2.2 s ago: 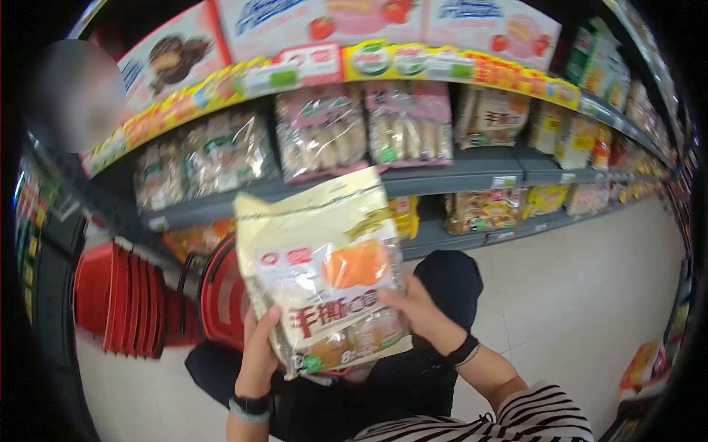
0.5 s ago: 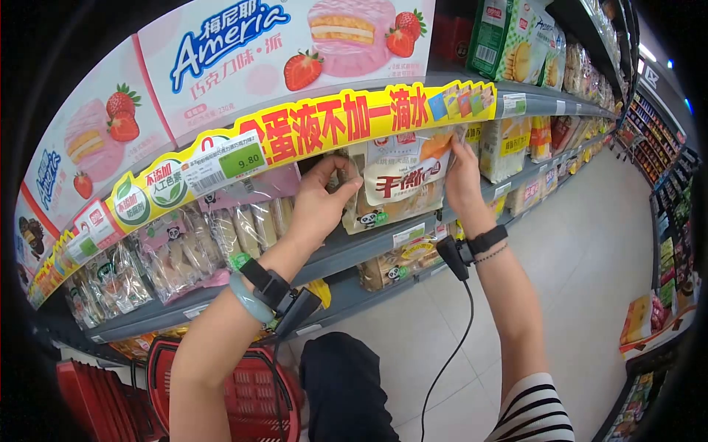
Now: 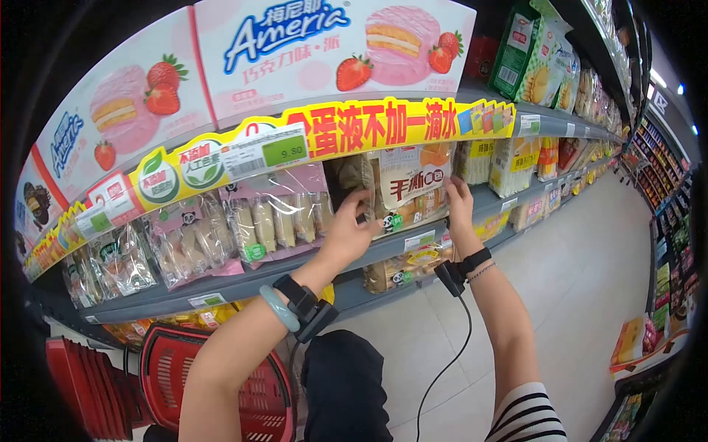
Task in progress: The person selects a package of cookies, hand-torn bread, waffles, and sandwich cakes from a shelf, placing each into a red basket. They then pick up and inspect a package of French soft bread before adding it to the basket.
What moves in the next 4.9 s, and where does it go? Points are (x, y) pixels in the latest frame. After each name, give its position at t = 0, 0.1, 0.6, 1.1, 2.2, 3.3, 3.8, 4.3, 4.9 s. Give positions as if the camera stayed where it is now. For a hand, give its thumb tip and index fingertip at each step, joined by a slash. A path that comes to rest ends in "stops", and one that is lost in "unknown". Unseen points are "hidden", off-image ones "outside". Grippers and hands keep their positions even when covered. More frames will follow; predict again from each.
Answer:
cream bag of hand-torn bread: (410, 186) (406, 183) (393, 170) stops
yellow French soft bread pack: hidden hidden hidden (169, 349) (189, 328) (203, 392) (240, 416) (239, 399) (239, 399)
yellow French soft bread pack: hidden hidden hidden hidden hidden (158, 343) (158, 343) (161, 333) (180, 323)
left hand: (382, 221)/(371, 195) (382, 233)/(368, 198) (324, 330)/(329, 310) (238, 434)/(234, 417) outside/(218, 427) (142, 399)/(151, 386) (181, 409)/(185, 405) (157, 346)/(150, 333) (163, 331)/(154, 312)
right hand: (451, 178)/(449, 176) (443, 183)/(445, 181) (431, 243)/(442, 229) (225, 353)/(222, 338) (213, 330)/(221, 312) (241, 441)/outside (236, 412)/(232, 402) (197, 327)/(194, 314) (210, 323)/(197, 303)

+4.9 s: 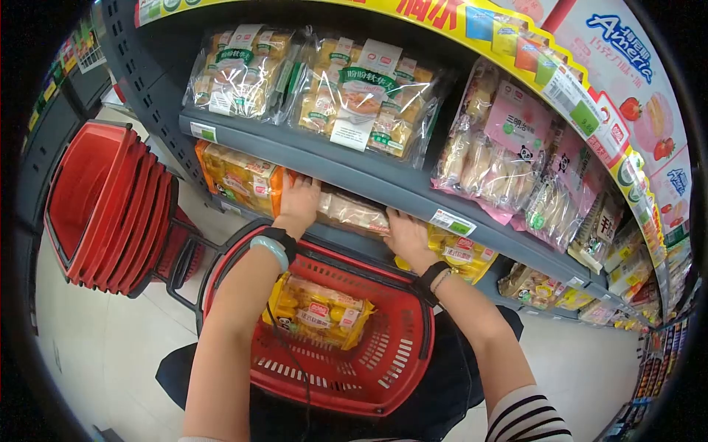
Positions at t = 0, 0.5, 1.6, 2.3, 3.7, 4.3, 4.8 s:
yellow French soft bread pack: (354, 213) (347, 292) (296, 323) (296, 323) hidden hidden hidden
orange French soft bread pack: (240, 179) (240, 179) (240, 176) (248, 203) (313, 317) stops
orange French soft bread pack: hidden hidden hidden (215, 170) (244, 172) (243, 171) (298, 227)
left hand: (309, 205)/(312, 178) (289, 307)/(293, 283) (248, 238)/(238, 216) (216, 234)/(188, 192) (256, 242)/(249, 220) (245, 217)/(235, 191) (229, 232)/(220, 190)
right hand: (389, 235)/(394, 207) (417, 328)/(423, 312) (266, 191)/(272, 155) (289, 215)/(276, 199) (279, 184)/(294, 165) (273, 185)/(277, 159) (345, 278)/(343, 262)

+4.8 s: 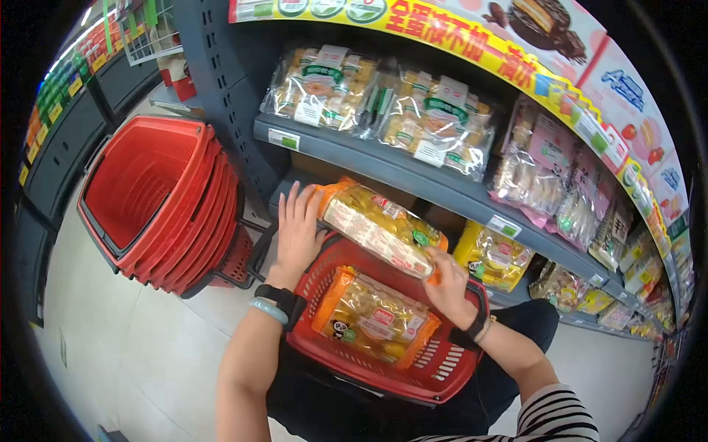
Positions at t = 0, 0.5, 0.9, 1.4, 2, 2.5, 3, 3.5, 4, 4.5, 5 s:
orange French soft bread pack: (382, 229) (433, 325) (411, 333) (416, 313) stops
yellow French soft bread pack: (493, 256) (493, 256) (493, 256) (495, 263) (500, 274) (514, 329) (427, 335) (459, 319) (457, 316) (438, 335) (423, 339)
left hand: (319, 231)/(319, 191) (373, 292)/(376, 261) (383, 280)/(385, 251) (484, 232)/(475, 223) (481, 267)/(481, 245) (497, 282)/(483, 248) (376, 283)/(385, 285) (428, 324)/(420, 303) (410, 311)/(408, 307) (383, 294)/(399, 289) (383, 306)/(386, 296)
right hand: (427, 271)/(431, 254) (488, 326)/(502, 309) (518, 282)/(519, 274) (531, 255)/(528, 256) (526, 304)/(534, 292) (578, 310)/(583, 297) (495, 333)/(487, 314) (524, 320)/(508, 313) (524, 328)/(511, 313) (510, 334)/(492, 330) (491, 341)/(472, 339)

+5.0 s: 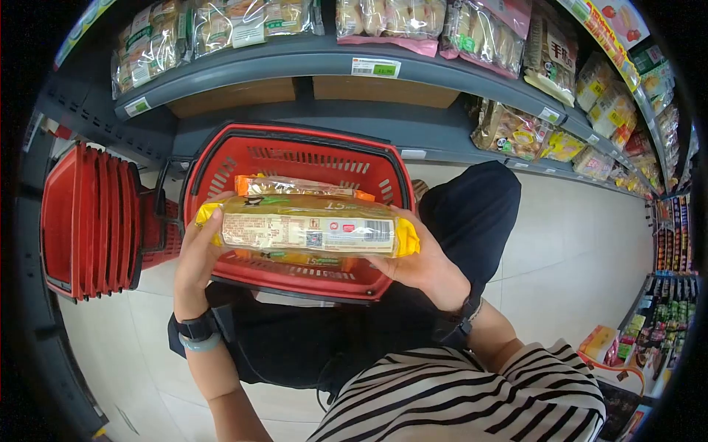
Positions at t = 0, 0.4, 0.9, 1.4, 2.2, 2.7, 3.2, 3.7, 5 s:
yellow French soft bread pack: (308, 228) (312, 228) (314, 214) (316, 232) (305, 227) (331, 217) (326, 232) (327, 260) (311, 213)
red shopping basket: (299, 213) (299, 213) (299, 213) (292, 216) (277, 213) (299, 217) stops
left hand: (218, 208)/(232, 196) (230, 208)/(241, 201) (232, 199)/(240, 200) (240, 212)/(242, 212) (232, 205)/(236, 207) (262, 223)/(259, 215) (254, 233)/(248, 230) (269, 241)/(258, 242) (236, 227)/(238, 203)
right hand: (397, 208)/(369, 211) (393, 212)/(366, 214) (406, 212)/(381, 226) (389, 211)/(403, 180) (373, 207)/(386, 176) (404, 161)/(387, 162) (391, 192)/(393, 174) (402, 215)/(409, 196) (403, 197)/(403, 171)

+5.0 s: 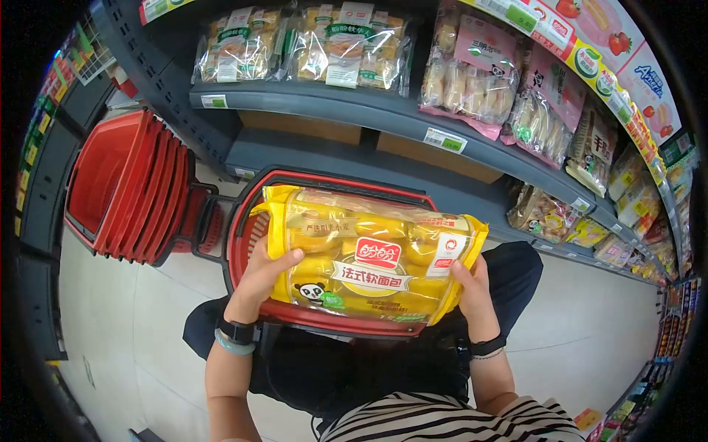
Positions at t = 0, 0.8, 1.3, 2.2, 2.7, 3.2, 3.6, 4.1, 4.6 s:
yellow French soft bread pack: (371, 259) (358, 277) (342, 297) (379, 262) (380, 263) (386, 246) (360, 236) (360, 262) (399, 261)
left hand: (302, 252)/(304, 230) (304, 270)/(289, 221) (304, 304)/(289, 269) (288, 263)/(294, 243) (286, 252)/(289, 240) (234, 227)/(235, 224) (235, 222)/(235, 221) (236, 216)/(268, 208) (330, 281)/(329, 251)
right hand: (450, 263)/(452, 240) (429, 259)/(436, 235) (393, 358)/(385, 307) (456, 278)/(454, 265) (454, 275)/(456, 266) (485, 254)/(489, 247) (463, 235)/(464, 233) (475, 212)/(468, 212) (478, 225)/(465, 225)

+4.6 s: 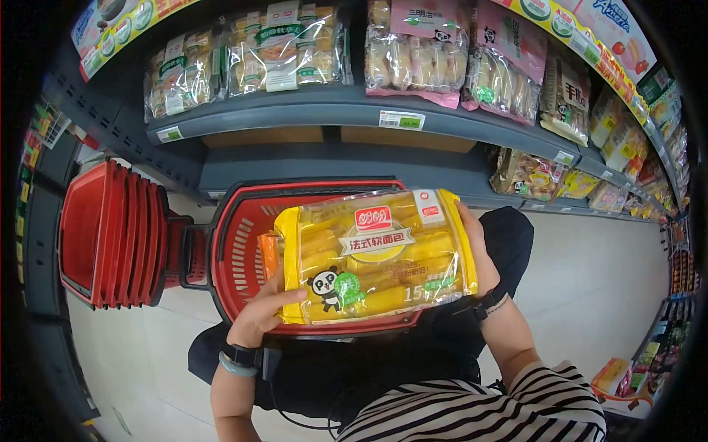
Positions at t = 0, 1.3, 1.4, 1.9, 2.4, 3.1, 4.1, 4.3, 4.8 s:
orange French soft bread pack: (269, 252) (269, 252) (269, 252) (269, 252) (329, 266) (308, 273) stops
yellow French soft bread pack: (374, 256) (434, 163) (434, 163) (431, 154) stops
left hand: (305, 291)/(303, 260) (389, 160)/(382, 153) (391, 159)/(383, 151) (394, 145)/(392, 138) (258, 248)/(246, 240) (275, 256)/(265, 253) (243, 243)/(259, 243) (240, 243)/(258, 242) (232, 244)/(252, 239)
right hand: (455, 201)/(441, 203) (473, 156)/(473, 151) (476, 156)/(476, 150) (483, 154)/(481, 155) (369, 239)/(377, 222) (372, 257)/(373, 257) (398, 230)/(386, 228) (404, 227)/(387, 228) (412, 229)/(399, 227)

